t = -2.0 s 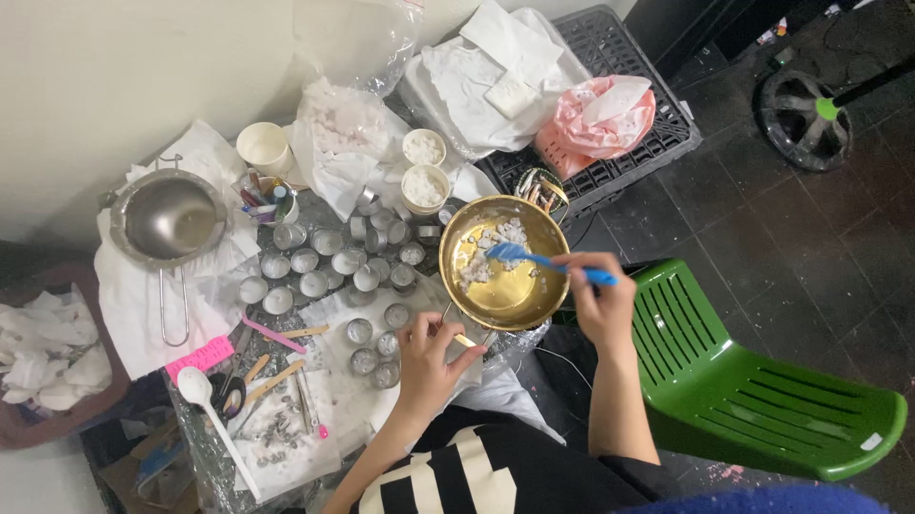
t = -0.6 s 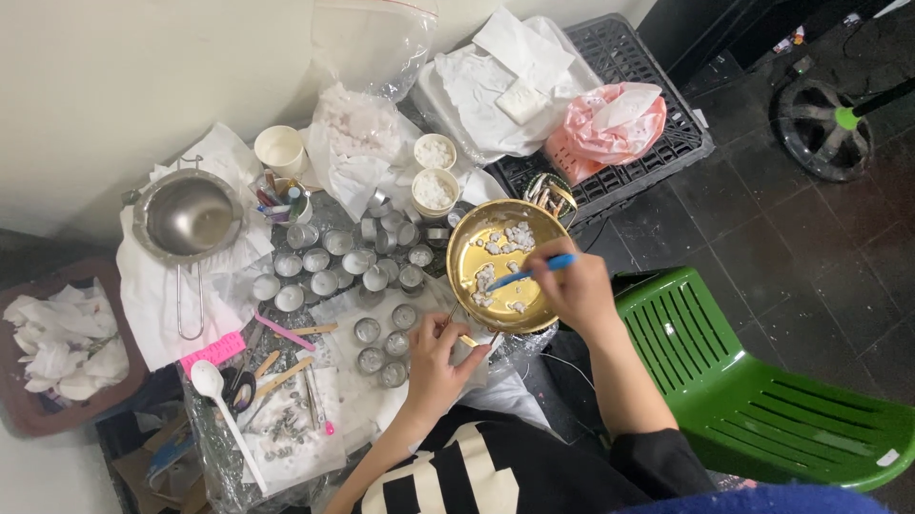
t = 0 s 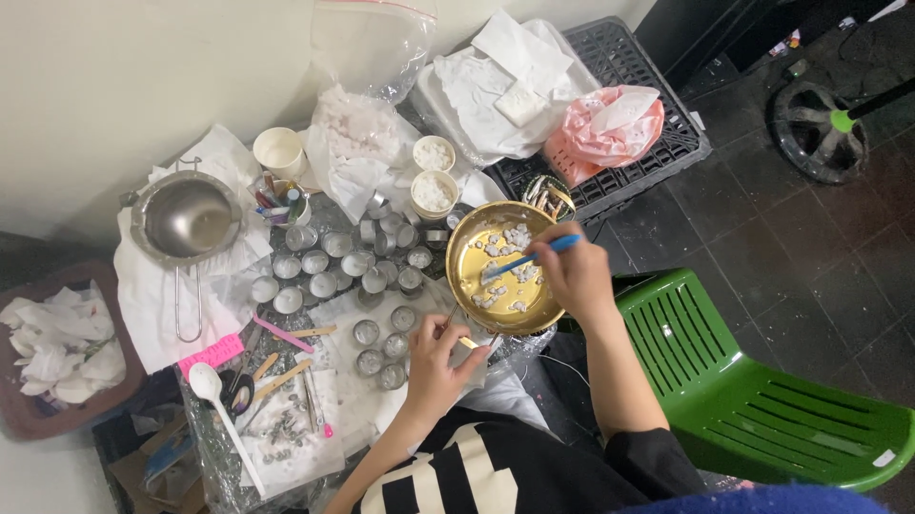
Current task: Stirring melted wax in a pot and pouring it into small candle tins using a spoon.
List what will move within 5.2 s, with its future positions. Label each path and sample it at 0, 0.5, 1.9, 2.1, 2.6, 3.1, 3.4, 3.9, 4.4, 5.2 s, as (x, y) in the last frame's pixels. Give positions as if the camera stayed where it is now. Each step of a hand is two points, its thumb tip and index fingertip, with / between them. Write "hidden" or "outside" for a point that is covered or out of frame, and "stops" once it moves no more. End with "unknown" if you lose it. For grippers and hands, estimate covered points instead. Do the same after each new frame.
blue silicone spatula: (529, 258) (542, 248) (587, 262) (573, 246) (588, 251) (580, 247) (572, 243) (544, 218) (556, 230) (535, 288)
right hand: (539, 244)/(543, 240) (552, 232)/(556, 231) (606, 235)/(608, 242) (593, 237)/(594, 239) (609, 248)/(604, 249) (587, 242)/(583, 244) (588, 232)/(582, 236) (571, 198)/(563, 202) (573, 221)/(568, 221) (551, 289)/(554, 281)

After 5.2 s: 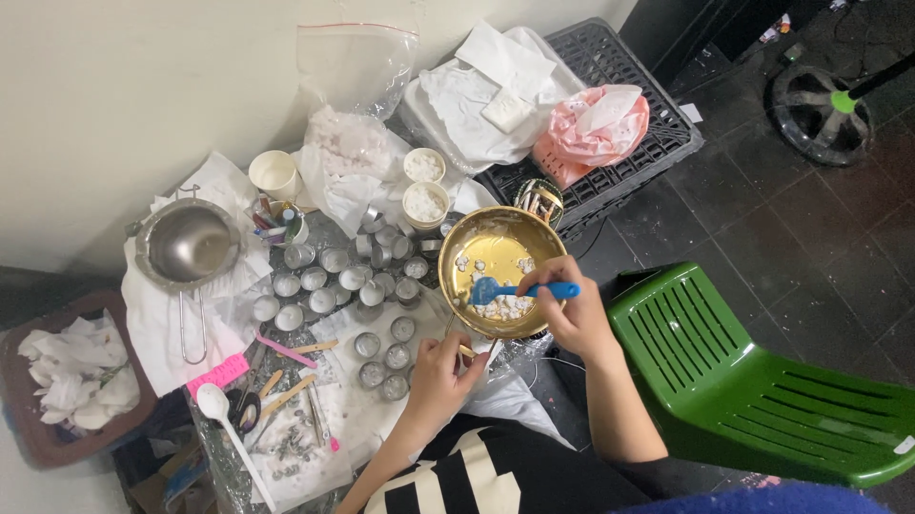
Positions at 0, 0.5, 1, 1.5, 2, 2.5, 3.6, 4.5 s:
blue silicone spatula: (523, 290) (505, 291) (514, 272) (570, 269) (584, 260) (577, 294) (530, 296) (563, 308)
right hand: (539, 290)/(542, 282) (522, 302)/(524, 290) (537, 281)/(534, 273) (597, 269)/(590, 268) (595, 263)/(599, 258) (601, 264)/(594, 274) (529, 309)/(537, 302) (558, 303)/(567, 305)

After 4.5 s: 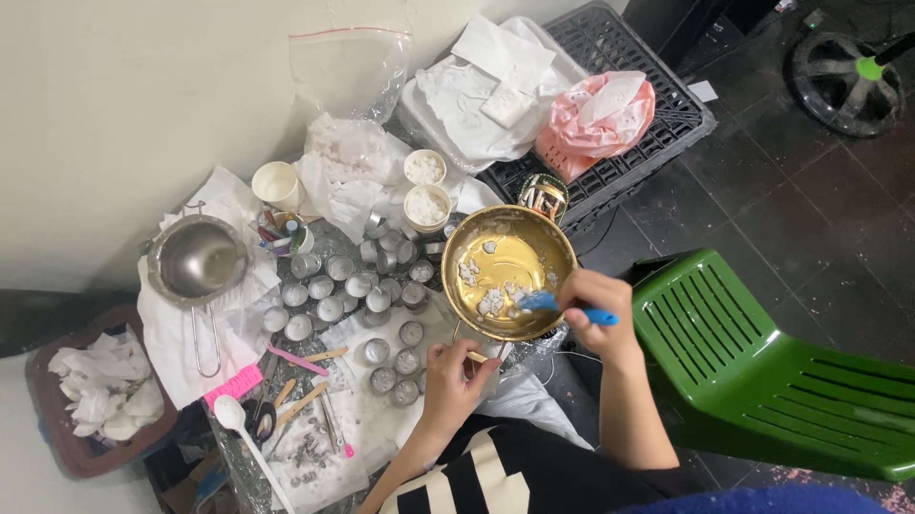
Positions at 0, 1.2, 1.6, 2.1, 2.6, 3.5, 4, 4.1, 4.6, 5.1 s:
blue silicone spatula: (566, 308) (540, 280) (529, 306) (515, 274) (514, 278) (533, 271) (511, 286) (511, 282) (523, 268) (530, 263)
right hand: (560, 304)/(571, 305) (534, 288)/(546, 283) (526, 307)/(539, 310) (516, 275)/(528, 273) (515, 269)/(522, 276) (529, 269)/(529, 272) (517, 279)/(514, 290) (515, 276)/(512, 289) (528, 257)/(522, 273) (535, 248)/(529, 257)

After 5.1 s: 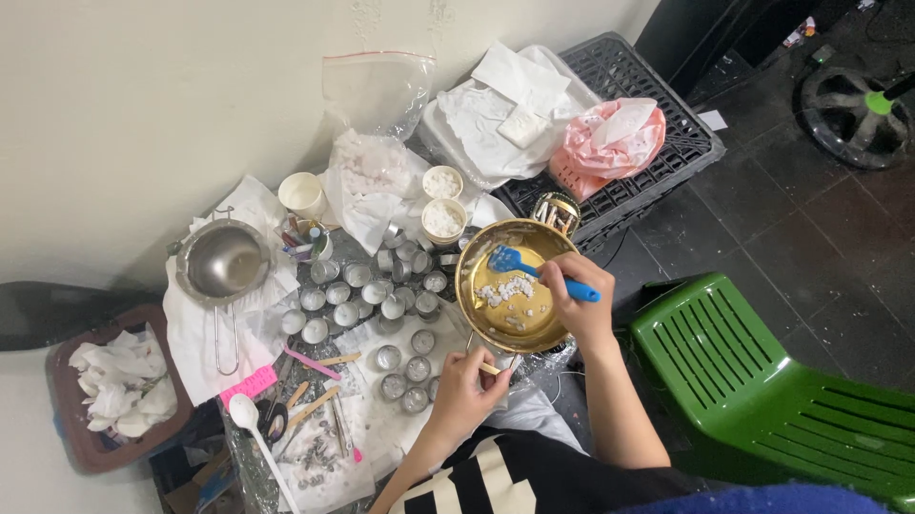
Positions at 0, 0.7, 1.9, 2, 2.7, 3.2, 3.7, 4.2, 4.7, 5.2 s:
blue silicone spatula: (543, 276) (536, 281) (538, 291) (518, 300) (524, 302) (522, 320) (513, 292) (520, 280) (538, 267) (592, 313)
right hand: (548, 261)/(542, 270) (534, 276)/(534, 281) (539, 285)/(538, 288) (522, 298)/(522, 296) (519, 306)/(530, 294) (522, 335)/(528, 323) (507, 302)/(524, 296) (516, 273)/(528, 280) (537, 257)/(548, 266) (609, 281)/(607, 299)

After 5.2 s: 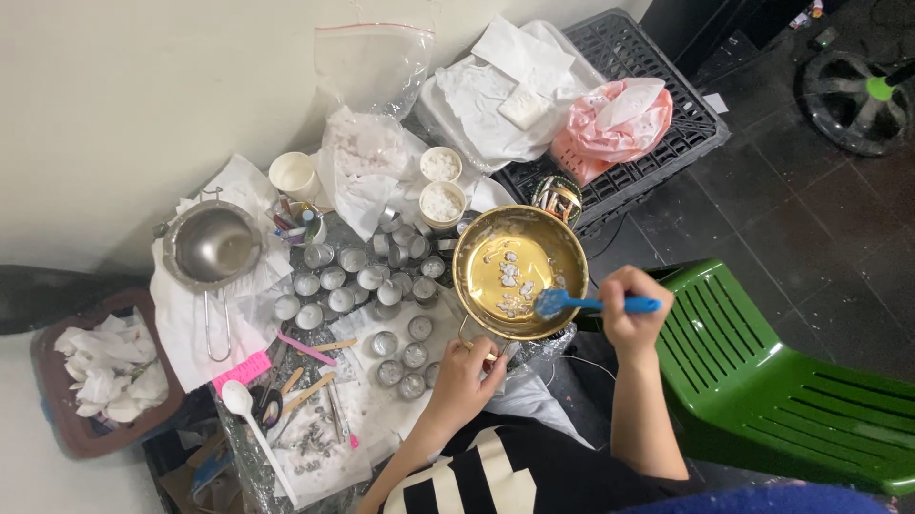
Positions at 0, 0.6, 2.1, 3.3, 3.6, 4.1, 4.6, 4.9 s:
blue silicone spatula: (596, 304) (548, 299) (560, 300) (581, 292) (562, 297) (592, 292) (560, 276) (614, 285)
left hand: (506, 360)/(494, 360) (508, 361)/(498, 361) (503, 362)/(492, 361) (485, 347)/(470, 336) (483, 346)/(470, 337) (481, 347)/(469, 343) (480, 346)/(468, 336) (478, 348)/(467, 323)
right hand: (614, 272)/(611, 290) (549, 298)/(562, 304) (570, 286)/(579, 297) (585, 276)/(594, 290) (571, 282)/(584, 298) (599, 266)/(606, 285) (570, 256)/(576, 263) (632, 253)/(621, 275)

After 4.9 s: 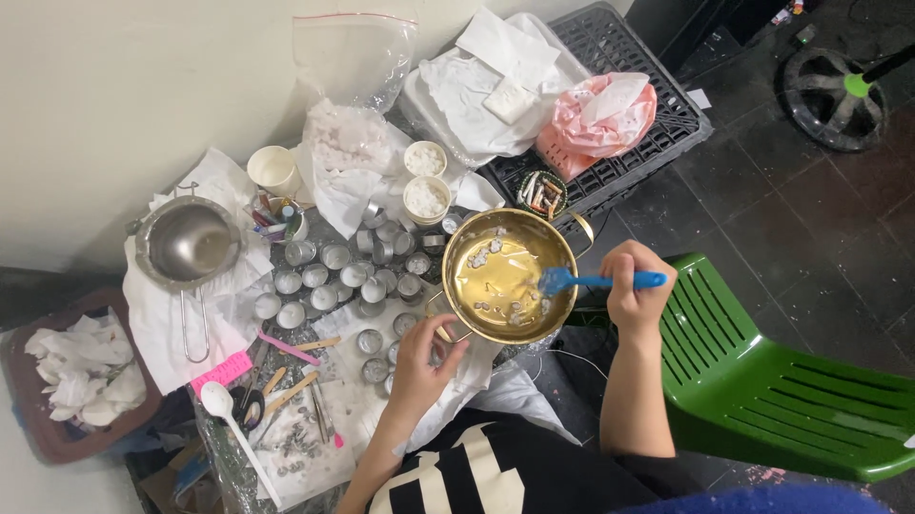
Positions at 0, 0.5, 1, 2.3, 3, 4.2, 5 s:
blue silicone spatula: (602, 281) (570, 303) (542, 298) (560, 275) (533, 247) (550, 219) (493, 240)
right hand: (620, 250)/(609, 271) (597, 267)/(585, 296) (557, 280)/(556, 291) (559, 265)/(557, 273) (538, 232)/(535, 233) (545, 212)/(555, 211) (495, 239)/(496, 235)

